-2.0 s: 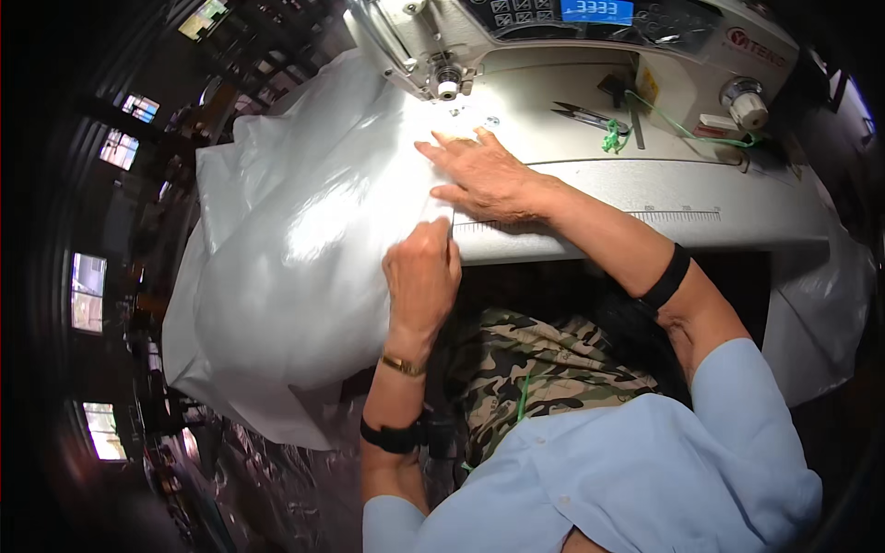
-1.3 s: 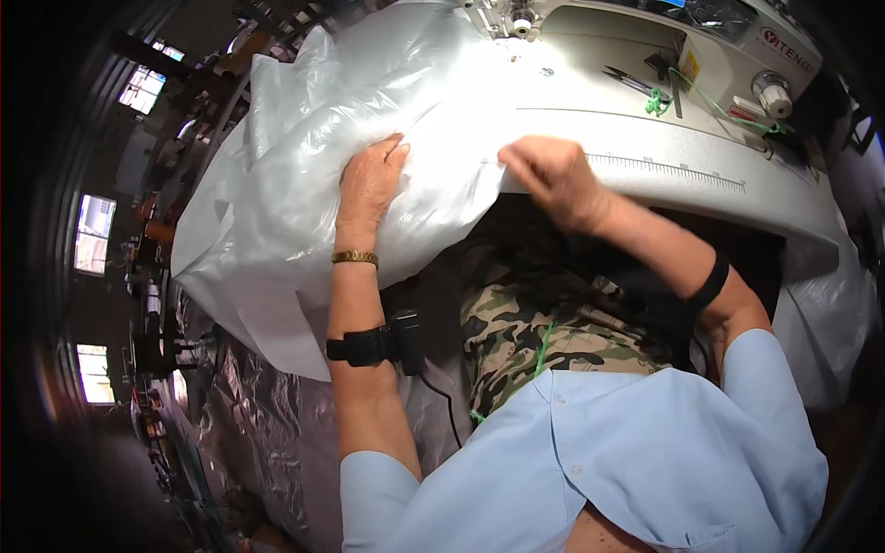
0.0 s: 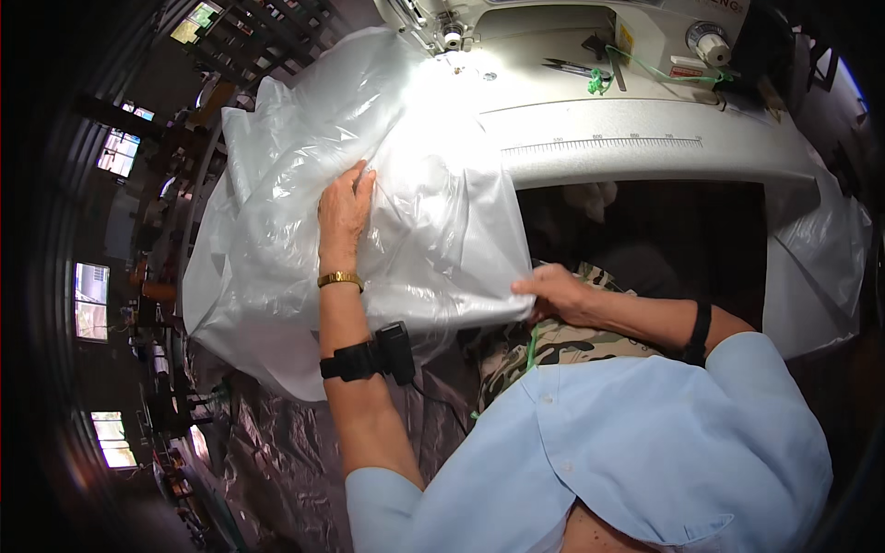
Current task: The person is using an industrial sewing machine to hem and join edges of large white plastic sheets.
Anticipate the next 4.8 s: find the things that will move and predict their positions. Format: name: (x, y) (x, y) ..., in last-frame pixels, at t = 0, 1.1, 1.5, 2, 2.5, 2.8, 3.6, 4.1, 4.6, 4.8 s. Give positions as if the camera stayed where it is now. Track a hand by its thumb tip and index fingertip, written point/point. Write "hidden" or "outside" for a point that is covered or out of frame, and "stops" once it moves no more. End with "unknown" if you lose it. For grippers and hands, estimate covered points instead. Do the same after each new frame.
large white plastic sheet: (353, 207) (336, 226) (340, 217) (340, 217) (326, 218) (326, 227) (336, 189) (330, 171) (320, 167) (313, 173)
left hand: (372, 173)/(361, 165) (479, 272)/(476, 265) (472, 302)/(473, 298) (469, 304)/(471, 303) (432, 315)/(420, 282) (463, 313)/(457, 290) (476, 273)/(473, 254) (462, 190)/(458, 175) (449, 133)/(447, 132) (440, 120)/(438, 123)
right hand: (513, 286)/(514, 297) (490, 330)/(500, 326) (480, 343)/(496, 333) (482, 345)/(490, 333) (419, 291)/(415, 280) (473, 195)/(483, 192) (464, 134)/(465, 111) (463, 133)/(462, 110) (468, 121)/(462, 113) (467, 120)/(458, 108)

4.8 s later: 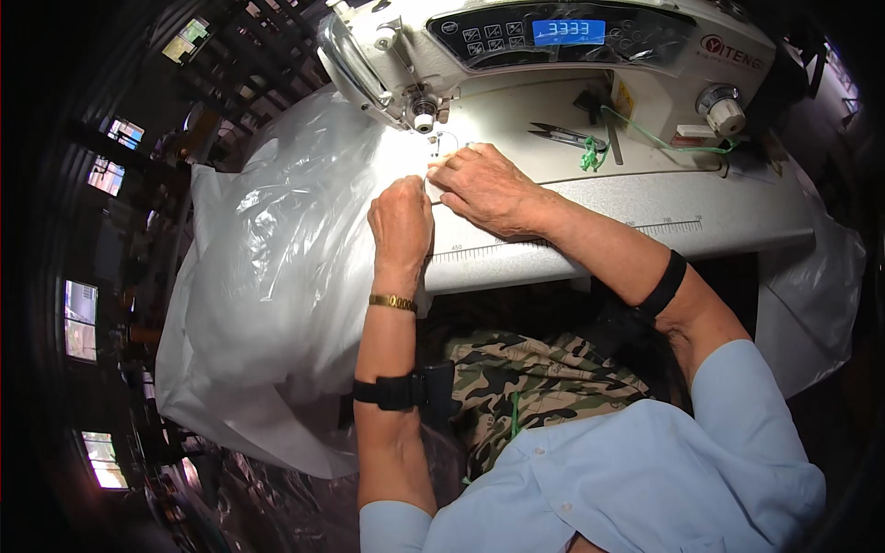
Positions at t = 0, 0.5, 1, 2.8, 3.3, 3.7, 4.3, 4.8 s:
large white plastic sheet: (283, 276) (275, 287) (272, 313) (283, 304) stops
thread snips with green cord: (568, 137) (568, 137) (561, 159) (542, 170) (541, 168) (546, 167) hidden hidden
white sewing thread: hidden hidden hidden (359, 118) (354, 107) (334, 112) (370, 173) (339, 125)
left hand: (419, 191)/(418, 193) (380, 193)/(379, 184) (372, 220)/(371, 207) (340, 98)/(351, 110) (345, 76)/(355, 102) (331, 112)/(336, 121) (371, 237)/(352, 227) (314, 113)/(323, 116)
right hand: (449, 194)/(439, 177) (507, 159)/(516, 143) (551, 160)/(547, 153) (512, 179)/(523, 164) (513, 177)/(525, 169) (506, 177)/(518, 172) (508, 179)/(516, 176) (507, 189)/(513, 185)

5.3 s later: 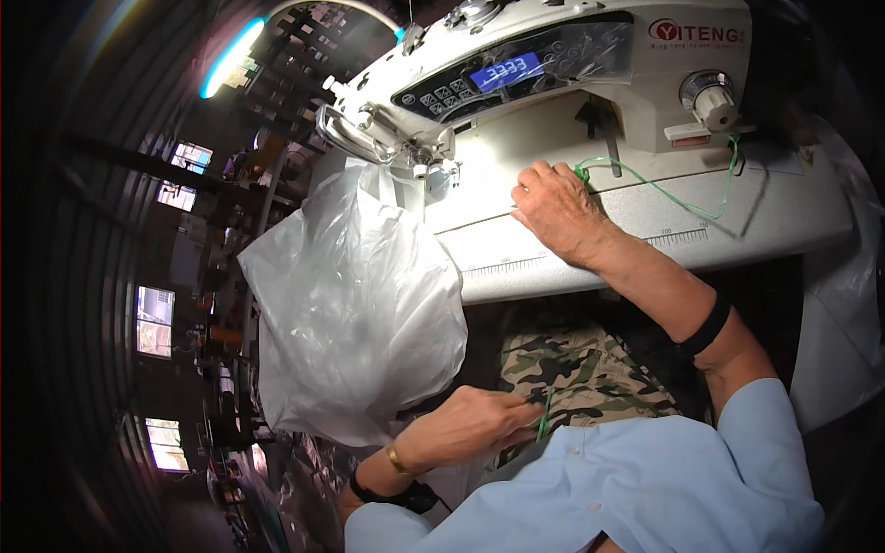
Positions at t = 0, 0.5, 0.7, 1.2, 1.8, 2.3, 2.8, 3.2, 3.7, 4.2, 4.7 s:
white sewing thread: (398, 180) (378, 167) (379, 165) (384, 165) (345, 175) (415, 217) (472, 268) (453, 252) (418, 272) (406, 273) (491, 305)
left hand: (524, 435)/(531, 415) (347, 173)/(354, 166) (358, 160)/(366, 158) (368, 156)/(375, 156) (325, 195)/(335, 202) (432, 268)/(432, 269) (507, 336)/(508, 333) (497, 329)/(501, 309) (440, 403)/(440, 404) (449, 391)/(450, 382) (475, 309)/(471, 298)
right hand: (523, 214)/(534, 202) (524, 214)/(534, 207) (525, 216)/(535, 206) (529, 208)/(536, 206) (522, 209)/(536, 206) (452, 223)/(454, 210) (505, 285)/(500, 295) (536, 330)/(533, 324) (533, 437)/(514, 421) (474, 417)/(438, 412) (481, 299)/(480, 299)

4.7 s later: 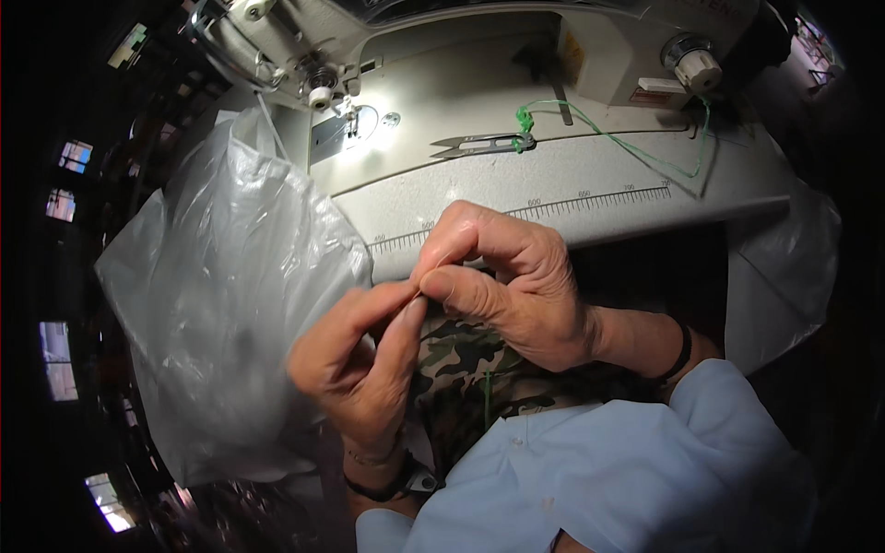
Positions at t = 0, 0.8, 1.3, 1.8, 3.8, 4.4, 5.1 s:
white sewing thread: (416, 292) (448, 278) (432, 288) (440, 273) (491, 263) (395, 220) (406, 147)
left hand: (408, 303)/(404, 287) (436, 292)/(427, 277) (430, 297)/(427, 289) (428, 289)/(423, 282) (485, 279)/(485, 275) (383, 231)/(389, 224) (392, 168)/(396, 150)
right hand: (431, 288)/(426, 287) (519, 202)/(496, 238) (444, 297)/(420, 278) (470, 247)/(469, 262) (774, 85)/(775, 29) (483, 150)/(489, 136) (464, 98)/(447, 133)

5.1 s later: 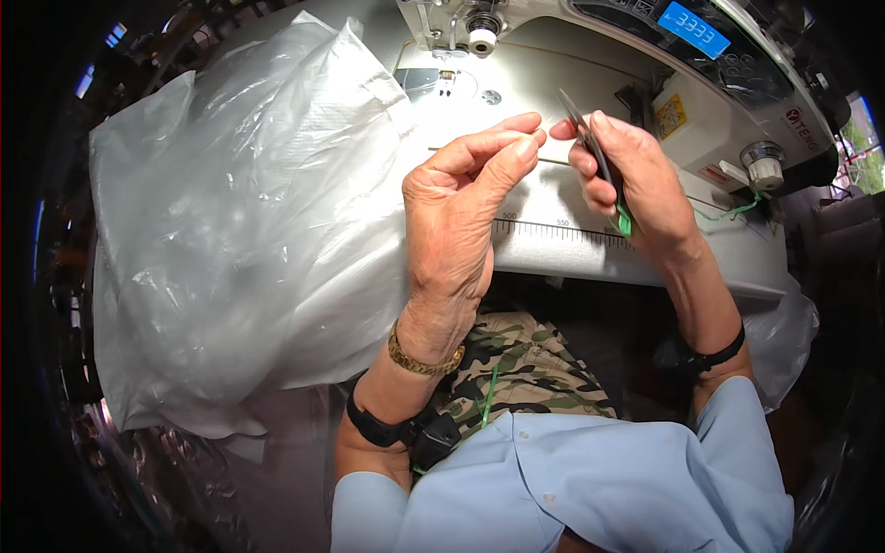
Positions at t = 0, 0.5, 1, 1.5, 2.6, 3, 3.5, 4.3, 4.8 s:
thread snips with green cord: (597, 155) (605, 182) (597, 179) (572, 110) stops
white sewing thread: (541, 133) (568, 150) (562, 152) (495, 109) (428, 71) (425, 68) (427, 68) (434, 66) (456, 72)
left hand: (520, 146)/(526, 130) (550, 165)/(561, 156) (542, 159)/(554, 159) (490, 122)/(488, 114) (414, 75)/(404, 67) (404, 68)/(398, 61) (406, 62)/(400, 60) (417, 63)/(412, 59) (423, 65)/(417, 58)
right hand: (599, 114)/(561, 136) (615, 151)/(570, 171) (602, 149)/(568, 180) (548, 110)/(569, 114) (472, 113)/(495, 108) (474, 110)/(498, 111) (473, 111)/(498, 110) (474, 112)/(498, 109) (477, 94)/(489, 92)

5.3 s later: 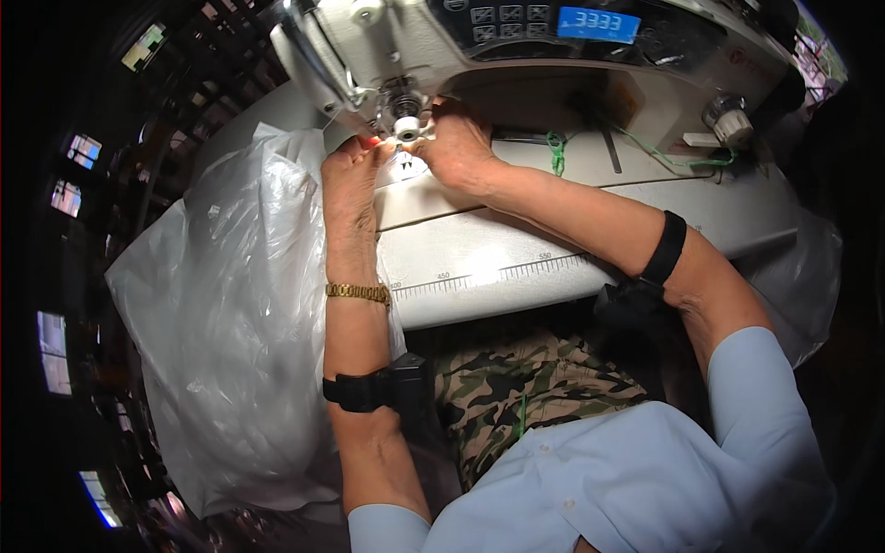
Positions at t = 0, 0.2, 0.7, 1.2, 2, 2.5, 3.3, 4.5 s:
white sewing thread: (397, 144) (401, 140) (404, 138) (402, 141) (401, 141) (403, 140) (423, 149) (393, 152)
left hand: (390, 142)/(380, 140) (395, 141)/(387, 142) (395, 138)/(389, 140) (396, 141)/(387, 146) (391, 143)/(385, 145) (392, 145)/(384, 143) (413, 162)/(415, 146) (378, 160)/(377, 160)
right hand: (402, 147)/(417, 121) (404, 150)/(417, 129) (412, 146)/(428, 135) (403, 148)/(422, 143) (404, 146)/(418, 132) (407, 143)/(423, 135) (414, 163)/(422, 153) (419, 150)/(419, 148)

